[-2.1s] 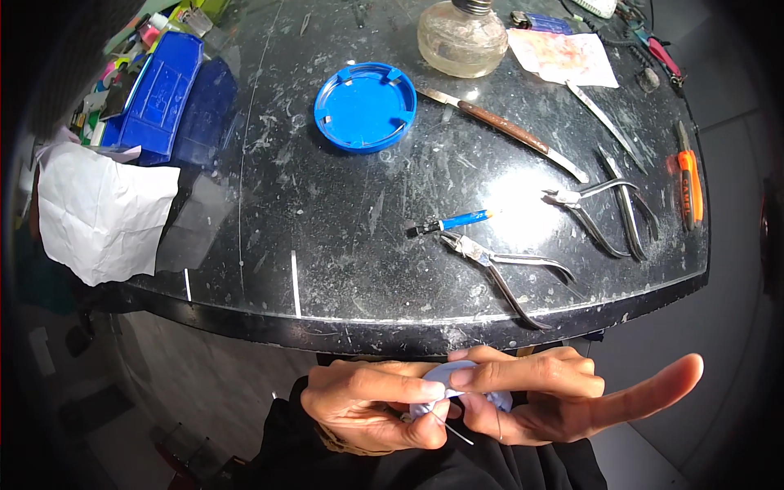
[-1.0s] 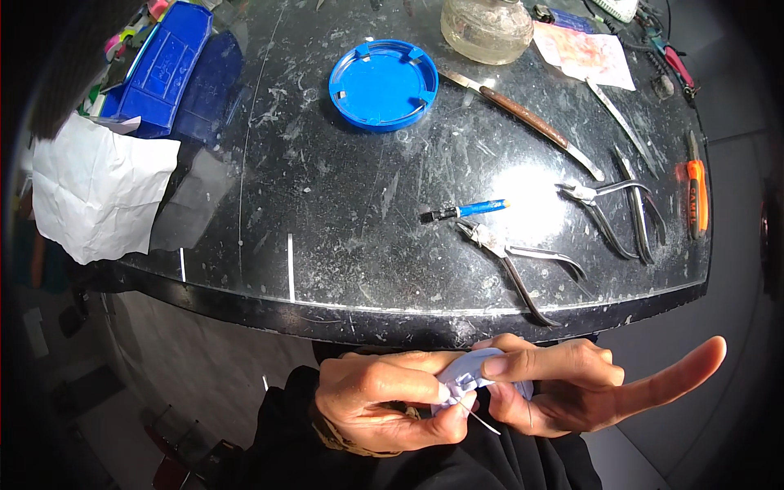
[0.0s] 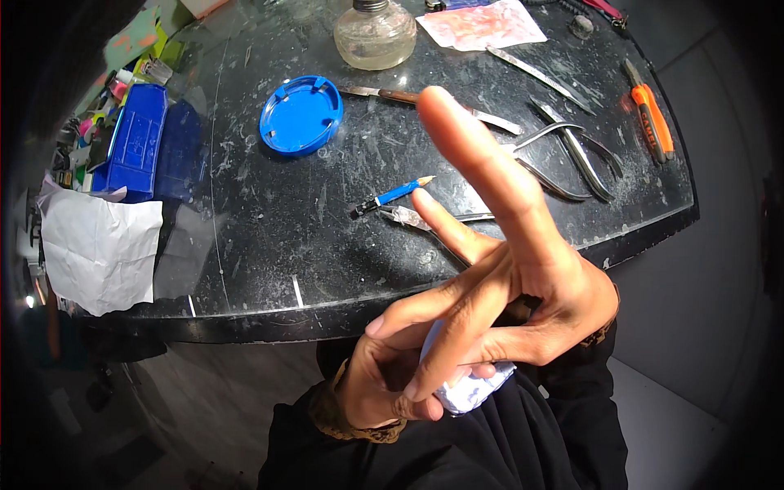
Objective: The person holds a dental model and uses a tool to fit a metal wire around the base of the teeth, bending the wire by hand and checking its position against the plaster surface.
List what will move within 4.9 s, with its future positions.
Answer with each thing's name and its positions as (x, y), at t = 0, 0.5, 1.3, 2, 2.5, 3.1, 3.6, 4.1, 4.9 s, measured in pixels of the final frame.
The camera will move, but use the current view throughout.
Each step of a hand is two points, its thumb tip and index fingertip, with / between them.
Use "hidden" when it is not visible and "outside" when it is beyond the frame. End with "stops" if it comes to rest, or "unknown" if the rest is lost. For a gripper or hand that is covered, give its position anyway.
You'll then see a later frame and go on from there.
pale blue plaster dental model: (466, 385) (426, 347) (393, 312) (396, 304) (390, 303) (391, 306) (389, 308) (378, 292) (372, 296)
bent metal wire: (459, 385) (444, 365) (396, 338) (395, 330) (392, 330) (396, 333) (395, 337) (390, 313) (387, 317)
left hand: (434, 392)/(474, 342) (395, 375)/(423, 254) (370, 332)/(384, 231) (350, 330)/(375, 221) (341, 337)/(368, 219) (348, 329)/(367, 223) (350, 335)/(357, 226) (334, 316)/(340, 229) (345, 325)/(335, 234)
right hand: (453, 359)/(455, 113) (472, 308)/(466, 108) (433, 322)/(445, 298) (439, 342)/(450, 281) (431, 342)/(423, 303) (432, 337)/(434, 305) (426, 340)/(435, 302) (416, 326)/(408, 265) (411, 320)/(398, 276)

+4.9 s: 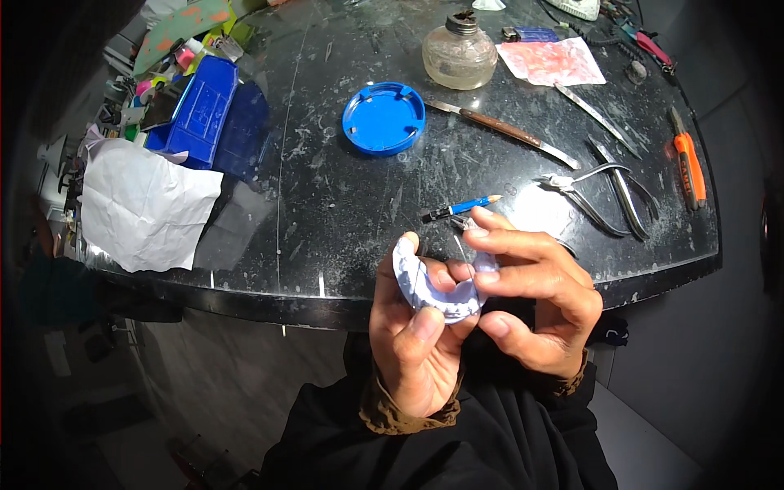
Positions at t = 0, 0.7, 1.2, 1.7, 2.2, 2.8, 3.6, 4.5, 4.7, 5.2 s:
pale blue plaster dental model: (439, 294) (437, 290) (442, 306) (433, 320) (436, 299) (426, 285) (415, 298) (346, 228) stops
bent metal wire: (448, 315) (447, 308) (448, 327) (444, 346) (442, 319) (442, 297) (432, 322) (434, 329) (459, 365) (411, 350)
left hand: (412, 316)/(409, 234) (448, 320)/(405, 232) (438, 329)/(407, 234) (428, 341)/(417, 239) (431, 321)/(402, 231) (450, 305)/(389, 230) (408, 322)/(388, 236) (361, 314)/(331, 280) (424, 371)/(444, 362) (402, 350)/(389, 343)
right hand: (473, 318)/(474, 276) (466, 320)/(469, 287) (494, 298)/(487, 257) (472, 323)/(473, 307) (486, 304)/(484, 271) (467, 302)/(470, 270) (464, 323)/(460, 282) (453, 293)/(456, 292) (465, 334)/(467, 332) (607, 217)/(629, 206)

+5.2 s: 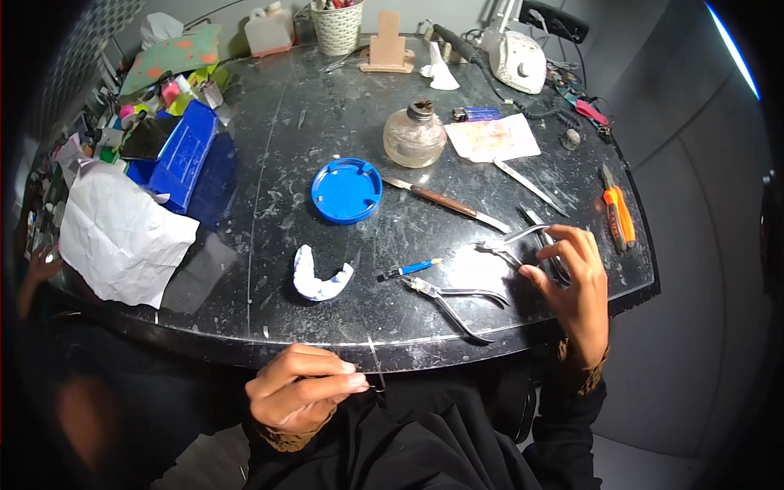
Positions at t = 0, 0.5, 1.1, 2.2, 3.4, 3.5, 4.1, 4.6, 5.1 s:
pale blue plaster dental model: (318, 282) (318, 282) (318, 282) (318, 282) (318, 282) (318, 282) (370, 326) (417, 323) (430, 333)
bent metal wire: (376, 383) (352, 377) (422, 418) (440, 424) (449, 397) (445, 396) (426, 394) (460, 372) (442, 342)
steel pliers: (544, 239) (559, 235) (474, 393) (472, 401) (546, 257) stops
left hand: (368, 384)/(358, 377) (348, 380)/(334, 369) (396, 417)/(406, 406) (402, 421)/(420, 414) (412, 400)/(429, 387) (413, 405)/(426, 389) (409, 360)/(346, 275) (392, 334)/(403, 282) (404, 340)/(439, 308)
right hand: (538, 269)/(557, 258) (576, 253)/(580, 243) (483, 399)/(499, 377) (470, 409)/(495, 382) (458, 389)/(457, 372) (452, 388)/(449, 376) (461, 382)/(444, 383) (480, 357)/(468, 357) (455, 334)/(456, 338)

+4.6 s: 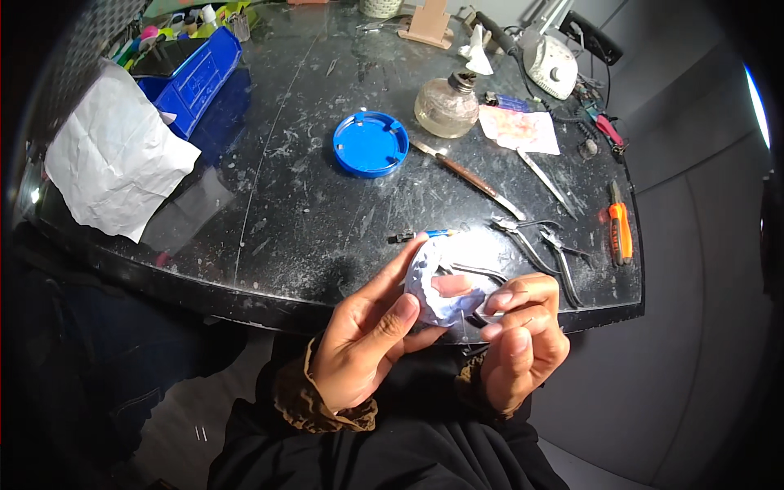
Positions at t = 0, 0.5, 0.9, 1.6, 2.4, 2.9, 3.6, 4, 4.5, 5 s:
pale blue plaster dental model: (434, 288) (444, 302) (441, 306) (450, 328) (458, 347) (460, 358) (462, 362) (451, 339) (433, 304) (423, 297)
bent metal wire: (475, 345) (457, 312) (453, 319) (458, 350) (478, 366) (488, 357) (492, 362) (450, 360) (429, 319) (416, 302)
left hand: (410, 295)/(420, 245) (419, 304)/(452, 279) (422, 319)/(452, 281) (441, 349)/(460, 296) (452, 369)/(475, 330) (453, 381)/(481, 336) (452, 382)/(481, 344) (445, 346)/(468, 299) (409, 304)/(426, 262) (412, 306)/(423, 257)
right hand: (501, 330)/(484, 331) (473, 304)/(471, 310) (460, 316)/(466, 317) (474, 364)/(536, 314) (436, 378)/(559, 312) (431, 385)/(567, 326) (427, 390)/(510, 334) (448, 381)/(599, 280) (438, 331)/(467, 302) (441, 320)/(459, 297)

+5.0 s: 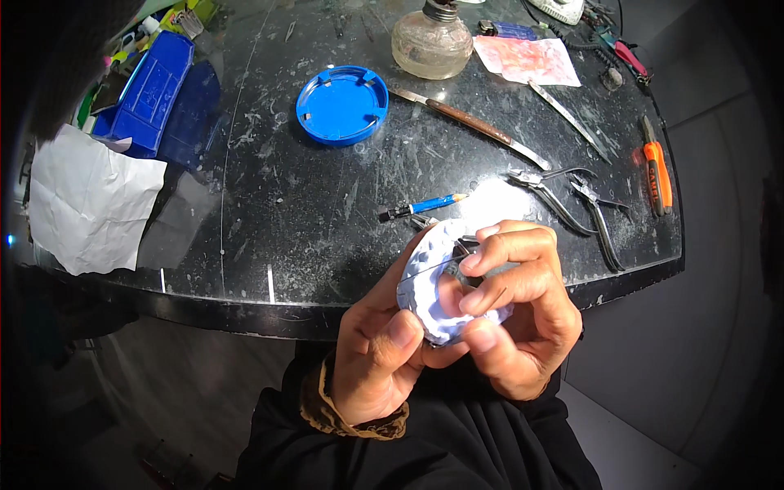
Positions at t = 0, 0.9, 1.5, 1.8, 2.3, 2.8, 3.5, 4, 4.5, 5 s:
pale blue plaster dental model: (429, 294) (291, 240) (292, 240) (292, 240) (292, 240) (292, 240) (292, 240) (309, 228) (412, 256) (426, 279)
bent metal wire: (416, 306) (394, 368) (397, 395) (376, 384) (382, 412) (350, 399) (388, 356) (432, 309) (441, 310) (453, 312)
left hand: (407, 321)/(429, 237) (277, 254)/(255, 220) (342, 380)/(365, 381) (329, 368)/(348, 378) (350, 404)/(367, 407) (351, 423)/(353, 404) (326, 347)/(333, 314) (346, 242)/(278, 184) (396, 312)/(367, 202) (384, 310)/(413, 235)
right hand: (450, 330)/(471, 300) (445, 340)/(432, 344) (437, 369)/(423, 366) (415, 410)/(400, 387) (380, 413)/(395, 405) (343, 435)/(389, 408) (405, 357)/(410, 344) (438, 318)/(442, 306) (520, 352)/(491, 322) (464, 346)/(462, 320)

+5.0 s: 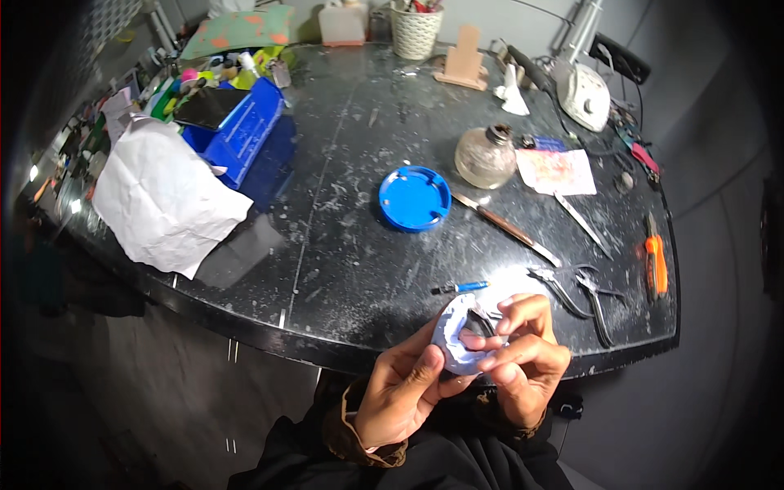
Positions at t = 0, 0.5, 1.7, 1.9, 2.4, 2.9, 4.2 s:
pale blue plaster dental model: (458, 337) (448, 359) (468, 419) (476, 416) (468, 402) (444, 362) (451, 400)
bent metal wire: (478, 355) (456, 372) (486, 433) (491, 431) (463, 419) (441, 380) (433, 409)
left hand: (430, 352)/(451, 306) (421, 372)/(448, 324) (454, 434)/(487, 391) (456, 426)/(490, 374) (450, 405)/(482, 354) (418, 365)/(445, 326) (422, 393)/(476, 364)
right hand: (483, 377)/(483, 361) (466, 376)/(469, 367) (441, 440)/(540, 404) (442, 435)/(550, 406) (446, 429)/(569, 360) (454, 393)/(472, 372) (496, 411)/(524, 366)

